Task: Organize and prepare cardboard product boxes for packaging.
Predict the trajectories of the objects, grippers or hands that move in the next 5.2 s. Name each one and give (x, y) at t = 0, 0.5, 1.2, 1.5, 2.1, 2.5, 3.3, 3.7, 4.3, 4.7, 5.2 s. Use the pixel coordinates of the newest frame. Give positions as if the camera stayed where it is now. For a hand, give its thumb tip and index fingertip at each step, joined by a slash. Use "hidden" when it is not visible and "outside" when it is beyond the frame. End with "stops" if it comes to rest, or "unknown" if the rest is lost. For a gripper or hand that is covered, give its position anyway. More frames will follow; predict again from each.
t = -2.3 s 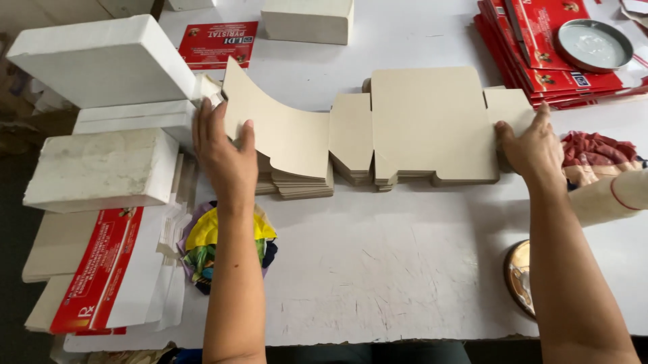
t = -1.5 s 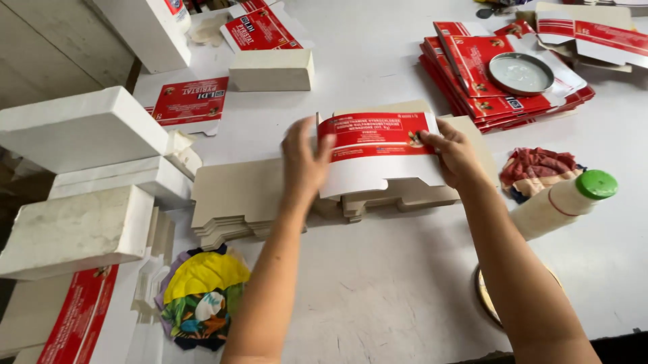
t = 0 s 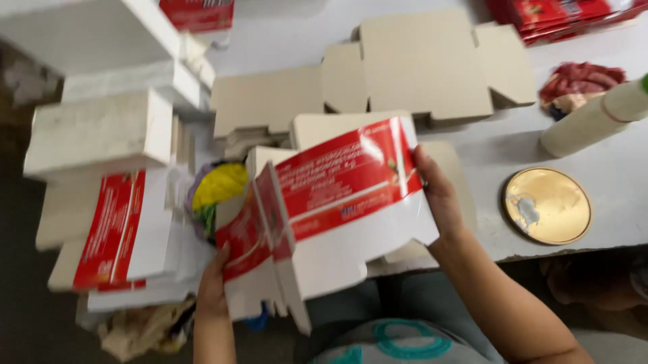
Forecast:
batch of red-and-white carton blanks: (339, 207) (355, 206) (351, 214) (375, 210) (354, 219) (374, 213) (396, 221) (352, 229) (348, 232) (385, 236) (355, 226)
left hand: (227, 247)/(244, 239) (240, 240)/(253, 231) (252, 237)/(258, 222) (259, 235)/(243, 207) (263, 231)/(273, 224) (263, 221)/(224, 194) (260, 225)/(235, 196) (270, 226)/(264, 202) (278, 230)/(285, 214) (257, 217)/(216, 190) (264, 217)/(248, 187)
right hand: (424, 151)/(384, 153) (467, 148)/(429, 141) (392, 197)/(381, 189) (470, 160)/(461, 163) (431, 183)/(423, 183) (492, 180)/(480, 158) (537, 180)/(534, 151) (416, 207)/(414, 160) (416, 222)/(384, 192) (519, 196)/(480, 179) (463, 202)/(435, 202)

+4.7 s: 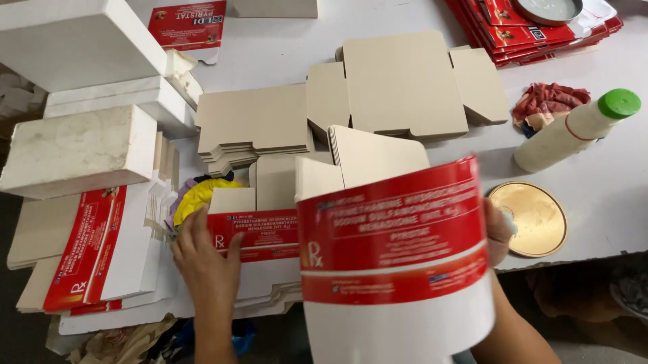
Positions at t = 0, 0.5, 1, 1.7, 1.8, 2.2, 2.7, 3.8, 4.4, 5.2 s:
batch of red-and-white carton blanks: (370, 248) (342, 239) (339, 242) (337, 239) (334, 239) (346, 243) (351, 246) (358, 240) (311, 241) (317, 239)
left hand: (243, 233)/(202, 208) (250, 233)/(234, 204) (283, 244)/(280, 218) (275, 243)/(271, 209) (252, 235)/(234, 200) (260, 256)/(254, 216) (234, 241)/(197, 210) (226, 240)/(206, 222) (169, 266)/(237, 240) (233, 235)/(199, 223)
right hand: (493, 204)/(454, 188) (444, 212)/(418, 213) (407, 221)/(368, 220) (417, 221)/(369, 218) (435, 206)/(392, 202) (421, 220)/(384, 217) (447, 217)/(408, 211) (424, 209)/(377, 197) (364, 231)/(355, 235) (372, 201)/(386, 163)

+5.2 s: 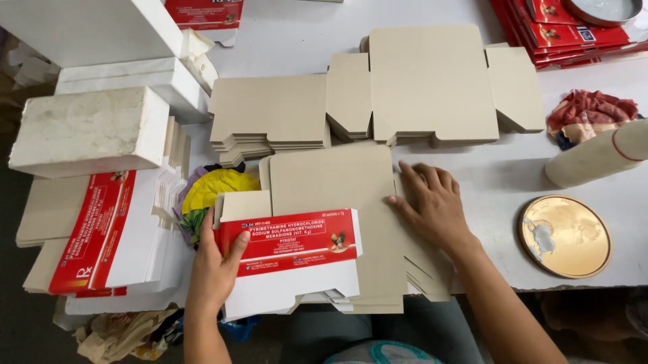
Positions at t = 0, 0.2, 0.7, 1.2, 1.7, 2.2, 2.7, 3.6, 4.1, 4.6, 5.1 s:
batch of red-and-white carton blanks: (329, 233) (342, 245) (350, 244) (365, 252) (365, 252) (365, 252) (365, 252) (365, 252) hidden hidden hidden
batch of red-and-white carton blanks: hidden hidden hidden (383, 98) (387, 105) (389, 69) (419, 78) (350, 243) (409, 236) (375, 239) (374, 247)
left hand: (246, 226)/(211, 211) (261, 240)/(225, 215) (274, 233)/(244, 202) (217, 138)/(197, 126) (225, 130)/(222, 127) (378, 101)/(385, 63) (360, 61)/(353, 70) (257, 236)/(274, 230) (255, 236)/(237, 209) (271, 244)/(276, 228) (317, 255)/(307, 221)
right hand: (390, 197)/(407, 159) (395, 209)/(414, 196) (410, 205)/(431, 194) (490, 106)/(530, 93) (490, 104)/(525, 88) (469, 54)/(459, 45) (441, 75)/(445, 57) (402, 220)/(368, 227) (516, 206)/(473, 192) (490, 213)/(457, 206) (451, 215)/(417, 222)

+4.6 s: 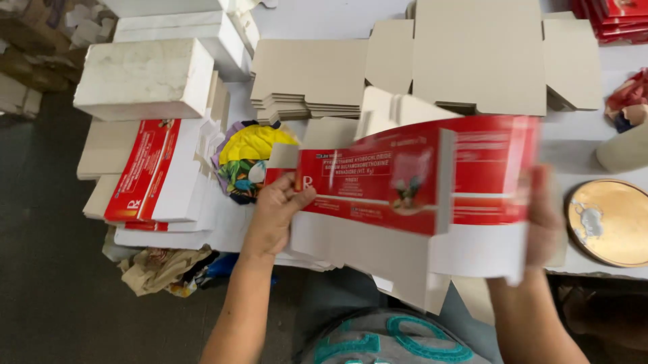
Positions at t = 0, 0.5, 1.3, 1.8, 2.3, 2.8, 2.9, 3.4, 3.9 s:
batch of red-and-white carton blanks: (415, 192) (413, 202) (416, 197) (418, 211) (424, 209) (415, 214) (407, 211) (438, 212) (420, 210)
left hand: (310, 190)/(315, 177) (355, 203)/(346, 173) (309, 192)/(309, 158) (347, 203)/(350, 180) (337, 201)/(328, 168) (332, 196)/(319, 161) (337, 193)/(343, 177) (327, 197)/(314, 169) (324, 195)/(322, 185)
right hand: (547, 173)/(511, 163) (499, 177)/(462, 179) (564, 169)/(522, 153) (511, 188)/(466, 185) (522, 187)/(470, 175) (510, 189)/(459, 183) (479, 196)/(436, 193) (557, 203)/(527, 184) (556, 193)/(511, 176)

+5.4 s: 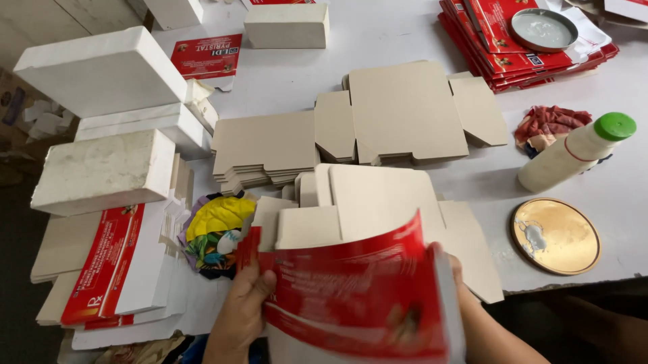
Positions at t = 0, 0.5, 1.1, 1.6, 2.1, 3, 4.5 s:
batch of red-and-white carton blanks: (359, 268) (363, 270) (350, 269) (363, 264) (356, 267) (377, 263) (349, 270)
left hand: (261, 268)/(284, 260) (259, 252)/(244, 223) (269, 254)/(290, 238) (268, 243)/(249, 214) (272, 253)/(268, 233) (273, 242)/(272, 232) (239, 236)/(266, 234)
right hand: (443, 249)/(399, 253) (456, 235)/(419, 224) (403, 254)/(363, 245) (459, 253)/(418, 242) (416, 260)/(378, 253) (428, 267)/(411, 267) (361, 249)/(350, 248)

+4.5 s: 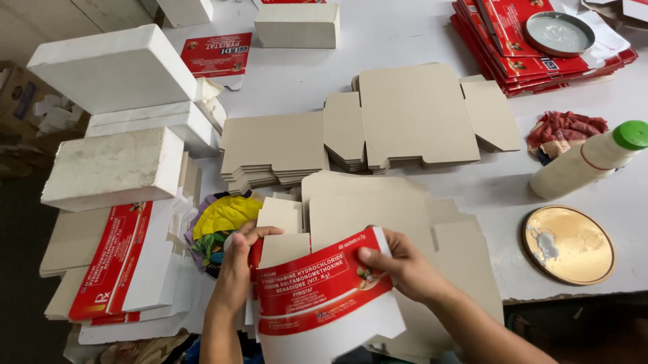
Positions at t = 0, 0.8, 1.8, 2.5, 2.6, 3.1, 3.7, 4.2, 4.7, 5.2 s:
batch of red-and-white carton blanks: (354, 268) (357, 265) (358, 272) (356, 279) (357, 277) (358, 277) (373, 212) (387, 243) (373, 235) (376, 229)
left hand: (245, 231)/(271, 230) (286, 245)/(268, 212) (276, 265)/(237, 231) (263, 267)/(239, 226) (262, 263)/(240, 225) (264, 266)/(238, 226) (241, 259)/(209, 214) (284, 311)/(285, 266) (286, 307)/(260, 252) (254, 292)/(257, 258)
right hand: (367, 247)/(356, 246) (375, 260)/(374, 242) (470, 276)/(505, 247) (457, 299)/(492, 273) (455, 299)/(491, 274) (456, 306)/(464, 286) (498, 259)/(509, 233) (492, 263)/(510, 216) (496, 245)/(503, 231) (481, 251)/(495, 224)

